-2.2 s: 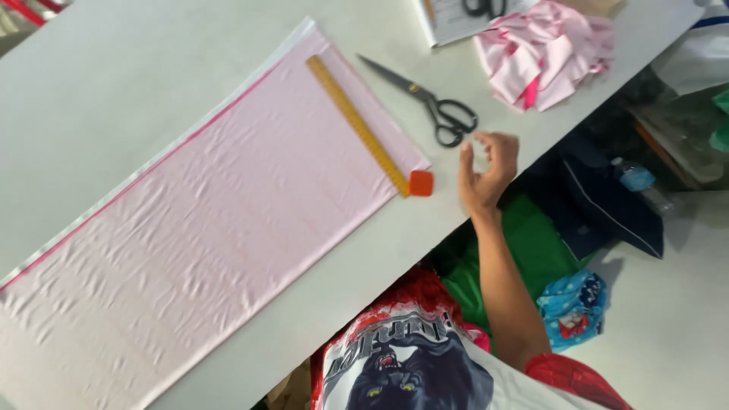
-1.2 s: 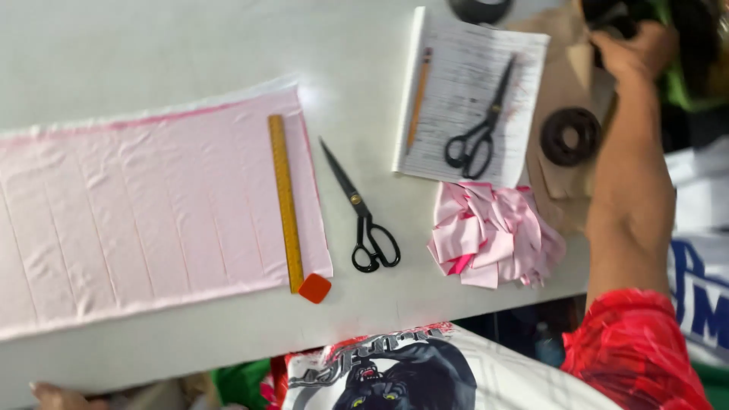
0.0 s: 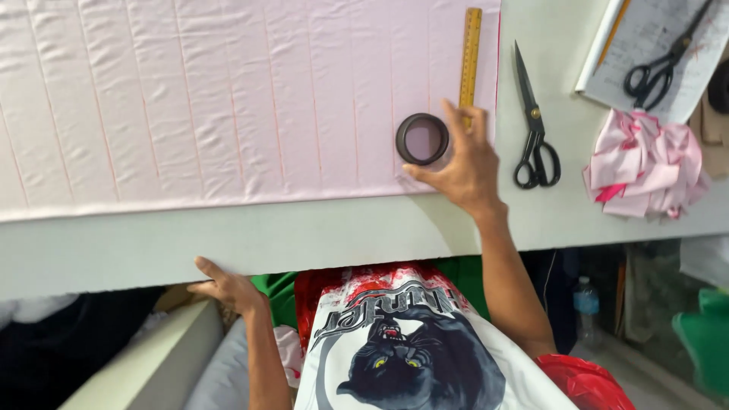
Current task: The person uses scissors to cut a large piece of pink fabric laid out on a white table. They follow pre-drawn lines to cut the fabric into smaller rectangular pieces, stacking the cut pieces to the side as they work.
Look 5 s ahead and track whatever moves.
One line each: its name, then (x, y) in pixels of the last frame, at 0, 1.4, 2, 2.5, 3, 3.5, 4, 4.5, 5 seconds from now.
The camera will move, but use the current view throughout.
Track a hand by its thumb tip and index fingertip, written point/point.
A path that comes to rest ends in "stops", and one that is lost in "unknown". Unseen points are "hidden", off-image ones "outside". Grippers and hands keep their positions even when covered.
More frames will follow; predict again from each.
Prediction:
large black tailor scissors: (534, 123) (337, 216) (41, 308) (20, 290) (10, 282) outside (8, 266) outside outside
left hand: (202, 264)/(184, 285) outside outside outside outside outside outside outside outside
right hand: (411, 172)/(444, 105) (329, 270)/(348, 221) (25, 371)/(82, 319) (8, 344)/(33, 302) outside/(28, 298) outside/(4, 298) outside/(29, 284) outside/(15, 266) outside

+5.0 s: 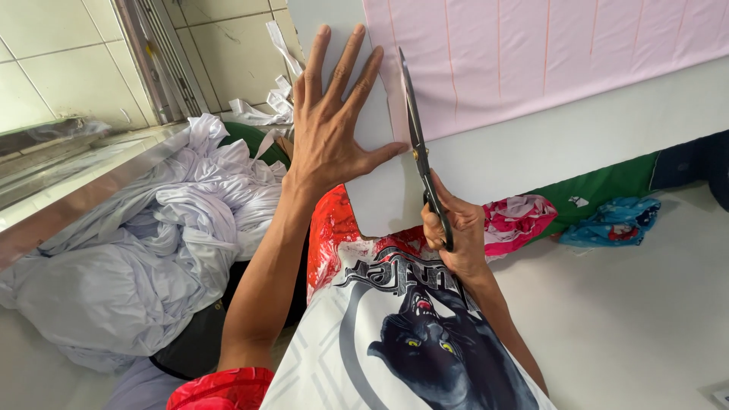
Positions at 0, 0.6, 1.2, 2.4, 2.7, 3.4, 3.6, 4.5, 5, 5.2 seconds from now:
large black tailor scissors: (420, 155) (417, 139) (416, 125) (411, 83) (409, 57) (402, 29) (404, 30) outside outside outside
right hand: (424, 217)/(432, 175) (421, 204)/(427, 159) (418, 190)/(427, 145) (420, 143)/(420, 101) (423, 124)/(420, 81) (414, 98)/(416, 53) (412, 108)/(412, 51) (415, 44)/(415, 5) (412, 26)/outside (396, 28)/outside

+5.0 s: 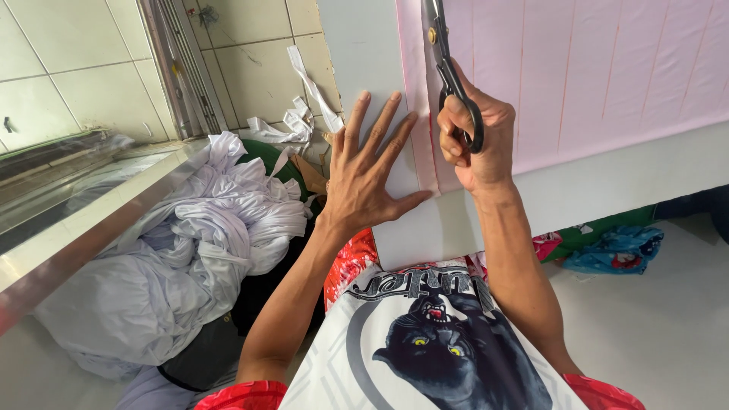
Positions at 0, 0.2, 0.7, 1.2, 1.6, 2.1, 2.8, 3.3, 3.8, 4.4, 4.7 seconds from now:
large black tailor scissors: (439, 41) (432, 33) (431, 25) (447, 137) (491, 260) (484, 252) (478, 230) (477, 218) (479, 208) (480, 188) (476, 178)
thin pink fabric offcut: (415, 89) (415, 89) (415, 89) (338, 59) (236, 118) stops
left hand: (438, 190)/(417, 116) (436, 191)/(415, 116) (437, 191)/(415, 116) (317, 161)/(311, 166) (388, 162)/(364, 127) (457, 187)/(436, 113) (461, 187)/(437, 109) stops
right hand: (447, 99)/(447, 60) (432, 99)/(442, 54) (435, 86)/(439, 42) (447, 200)/(460, 153) (493, 314)/(498, 273) (485, 299)/(484, 261) (477, 276)/(486, 243) (478, 263)/(487, 231) (482, 251)/(488, 222) (483, 239)/(490, 201) (475, 240)/(486, 196)

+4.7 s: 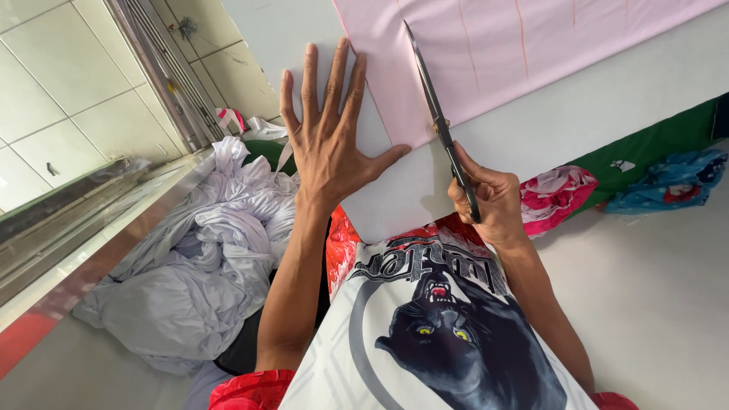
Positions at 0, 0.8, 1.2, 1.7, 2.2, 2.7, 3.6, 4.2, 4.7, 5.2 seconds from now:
large black tailor scissors: (442, 129) (435, 92) (427, 76) (418, 43) (410, 4) outside outside outside (474, 184) (500, 200)
pink fabric rectangle with stripe: hidden hidden hidden (372, 34) (372, 34) (372, 34) (372, 34) (372, 34) (321, 71) (314, 38)
left hand: (418, 140)/(363, 59) (416, 138)/(363, 58) (415, 140)/(362, 57) (413, 139)/(362, 58) (413, 141)/(362, 59) (411, 141)/(362, 59) (412, 141)/(363, 60) (412, 142)/(363, 61) (291, 120)/(283, 120) (440, 118)/(394, 30)
right hand: (452, 196)/(457, 146) (448, 154)/(448, 109) (439, 144)/(443, 96) (427, 115)/(432, 62) (423, 74)/(425, 28) (424, 40)/(421, 1) (415, 40)/outside (389, 4)/outside (481, 238)/(487, 191) (507, 253)/(506, 210)

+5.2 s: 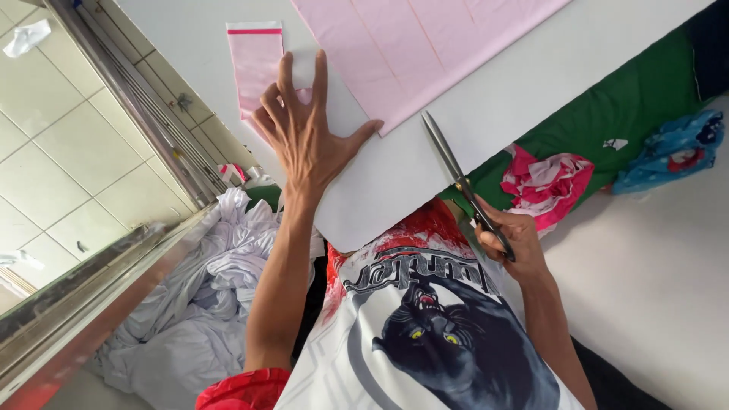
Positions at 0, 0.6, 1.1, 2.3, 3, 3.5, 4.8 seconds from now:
large black tailor scissors: (465, 188) (453, 158) (456, 155) (430, 115) (415, 81) (408, 70) (369, 1)
right hand: (480, 236)/(474, 197) (472, 201)/(466, 166) (480, 194)/(471, 163) (452, 159)/(443, 123) (436, 137)/(427, 91) (431, 127)/(419, 77) (395, 52)/(388, 18)

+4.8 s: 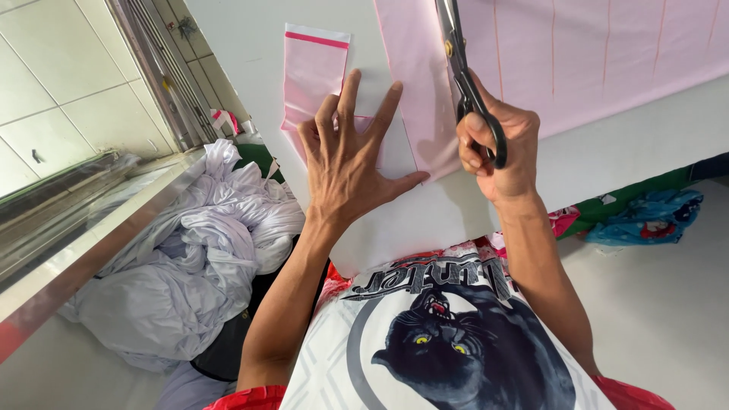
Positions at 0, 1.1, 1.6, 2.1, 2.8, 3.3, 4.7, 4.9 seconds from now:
large black tailor scissors: (456, 52) (443, 3) outside (458, 80) (510, 239) (510, 206) (509, 186) (515, 175)
pink fabric rectangle with stripe: (423, 80) (423, 80) (423, 80) (390, 71) (347, 136) stops
left hand: (428, 178)/(397, 90) (427, 178)/(397, 91) (426, 178)/(396, 91) (385, 160)/(377, 165) (473, 157)/(443, 76) (478, 162)/(450, 74) stops
right hand: (468, 119)/(467, 73) (451, 89)/(454, 21) (433, 57)/(445, 2) (461, 142)/(470, 94) (511, 293)/(521, 251) (516, 249)/(519, 218) (507, 249)/(522, 203) (519, 226)/(528, 189)

